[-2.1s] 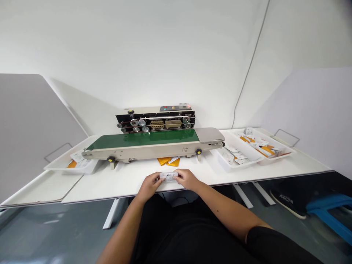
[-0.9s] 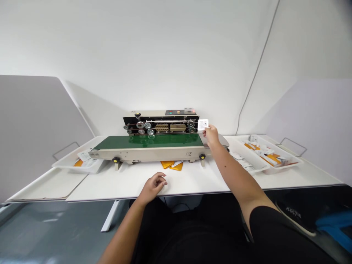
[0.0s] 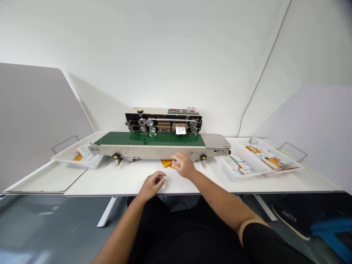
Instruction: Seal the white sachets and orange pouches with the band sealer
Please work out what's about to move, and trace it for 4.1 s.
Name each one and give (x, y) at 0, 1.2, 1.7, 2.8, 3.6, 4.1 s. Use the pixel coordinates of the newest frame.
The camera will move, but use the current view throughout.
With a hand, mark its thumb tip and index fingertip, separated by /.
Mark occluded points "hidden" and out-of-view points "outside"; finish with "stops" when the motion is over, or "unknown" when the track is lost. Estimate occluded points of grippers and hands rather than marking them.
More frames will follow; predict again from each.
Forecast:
orange pouch: (167, 164) (164, 169) (167, 174) (166, 174) (170, 182) (168, 180)
left hand: (164, 179)/(165, 177) (163, 175)/(164, 175) (163, 175)/(164, 170) (162, 176)/(161, 171) (164, 177)/(163, 176) (163, 175)/(162, 172)
right hand: (175, 161)/(171, 156) (165, 178)/(165, 170) (169, 173)/(165, 173) (170, 173)/(167, 167) (169, 173)/(168, 173) (171, 172)/(172, 171)

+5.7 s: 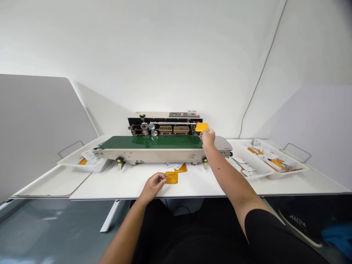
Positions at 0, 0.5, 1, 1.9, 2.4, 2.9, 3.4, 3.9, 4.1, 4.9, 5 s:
orange pouch: (194, 132) (193, 132) (129, 134) (129, 134) (129, 134) (129, 134) (129, 134) hidden hidden hidden hidden
orange pouch: (172, 177) (172, 177) (172, 177) (171, 176) (170, 178) (171, 178) (179, 165) (199, 129) (198, 129) (190, 132) (188, 133)
left hand: (166, 179)/(165, 180) (166, 179)/(165, 181) (166, 179)/(166, 181) (166, 179)/(166, 172) (163, 177)/(163, 174) (165, 179)/(164, 174) (164, 180)/(163, 176) (164, 179)/(164, 176) (164, 180)/(164, 177) (165, 180)/(165, 180) (165, 180)/(165, 180)

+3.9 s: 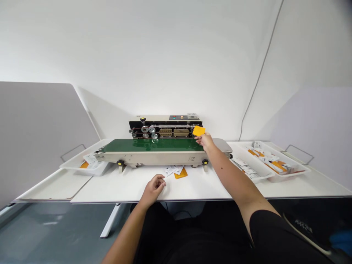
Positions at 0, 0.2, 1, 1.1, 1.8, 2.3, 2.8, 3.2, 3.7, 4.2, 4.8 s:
orange pouch: (199, 131) (197, 131) (189, 135) (187, 136) (145, 138) (145, 138) (145, 138) (145, 138) (145, 138) (145, 138) hidden
white sachet: (178, 169) (178, 169) (178, 169) (178, 169) (176, 172) (174, 183) (171, 179) (169, 179) (168, 177) (170, 178) (190, 135)
left hand: (165, 182)/(164, 179) (165, 183)/(165, 180) (165, 183)/(166, 183) (165, 183)/(166, 183) (168, 184)/(168, 185) (168, 184)/(168, 184) (167, 182)/(167, 182) (163, 179)/(163, 179) (162, 179)/(162, 179) (167, 183)/(163, 186) (166, 182)/(166, 182)
right hand: (198, 136)/(200, 132) (199, 137)/(200, 132) (192, 136)/(193, 133) (193, 138)/(194, 133) (175, 179)/(175, 169) (175, 186)/(168, 182) (173, 180)/(171, 172) (175, 180)/(173, 173) (175, 179)/(175, 171) (173, 179)/(173, 179) (196, 136)/(194, 136)

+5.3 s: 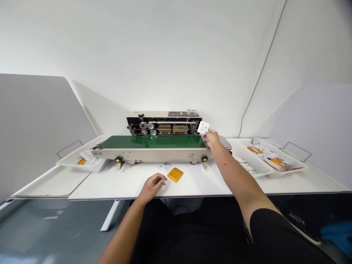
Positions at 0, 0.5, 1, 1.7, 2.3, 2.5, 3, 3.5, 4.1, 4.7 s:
orange pouch: (175, 175) (175, 175) (175, 175) (173, 175) (173, 180) (173, 185) (174, 182) (172, 179) (174, 180) (172, 177)
white sachet: (203, 128) (199, 130) (188, 132) (151, 133) (151, 133) (151, 133) (151, 133) (151, 133) hidden hidden
white sachet: (165, 168) (165, 168) (165, 168) (165, 168) (165, 168) (160, 173) (152, 177) (150, 179) (162, 175) (162, 175)
left hand: (165, 179)/(165, 180) (165, 181)/(165, 181) (165, 181)/(166, 182) (167, 182)/(168, 184) (167, 182)/(167, 184) (165, 180)/(166, 181) (170, 185)/(170, 171) (169, 184)/(170, 174) (170, 183)/(172, 176) (165, 179)/(165, 181)
right hand: (203, 131)/(204, 129) (198, 133)/(198, 130) (191, 132)/(192, 132) (169, 175)/(170, 164) (167, 173)/(164, 169) (165, 178)/(160, 170) (169, 174)/(164, 170) (169, 185)/(169, 171) (171, 185)/(166, 178) (175, 178)/(174, 173)

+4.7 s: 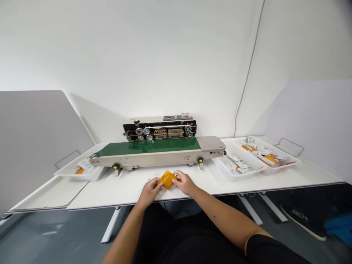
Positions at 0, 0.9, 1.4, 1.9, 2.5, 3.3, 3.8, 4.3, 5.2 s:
orange pouch: (168, 180) (169, 183) (171, 192) (172, 193) (166, 189) (170, 179) (172, 176) (170, 178) (169, 181)
left hand: (163, 183)/(163, 185) (163, 183)/(164, 183) (165, 189)/(167, 182) (165, 188)/(164, 186) (161, 182)/(161, 181) (162, 185)/(164, 175) (162, 185)/(165, 176) (163, 186)/(163, 176) (162, 184)/(163, 179)
right hand: (172, 182)/(171, 177) (173, 182)/(169, 175) (171, 185)/(169, 185) (171, 184)/(170, 185) (171, 190)/(167, 183) (172, 180)/(172, 176) (174, 177)/(176, 173) (172, 181)/(173, 175) (171, 182)/(173, 176)

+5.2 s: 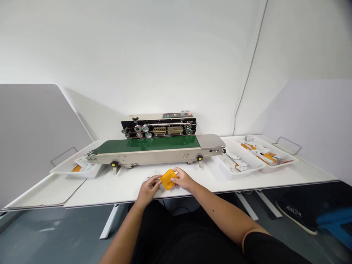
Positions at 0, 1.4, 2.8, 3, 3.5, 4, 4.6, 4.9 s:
orange pouch: (168, 179) (192, 132) (177, 134) (173, 135) (189, 135) (186, 132) (168, 134) (168, 134)
left hand: (161, 182)/(161, 177) (159, 181)/(159, 180) (159, 181)/(159, 181) (159, 182)/(159, 182) (160, 182)/(160, 182) (159, 182)/(160, 182) (154, 178)/(154, 181) (153, 178)/(153, 178)
right hand: (170, 180)/(172, 174) (197, 136)/(196, 131) (182, 137)/(183, 130) (179, 137)/(179, 131) (196, 138)/(195, 130) (192, 132)/(193, 129) (156, 190)/(154, 179) (163, 175)/(161, 177)

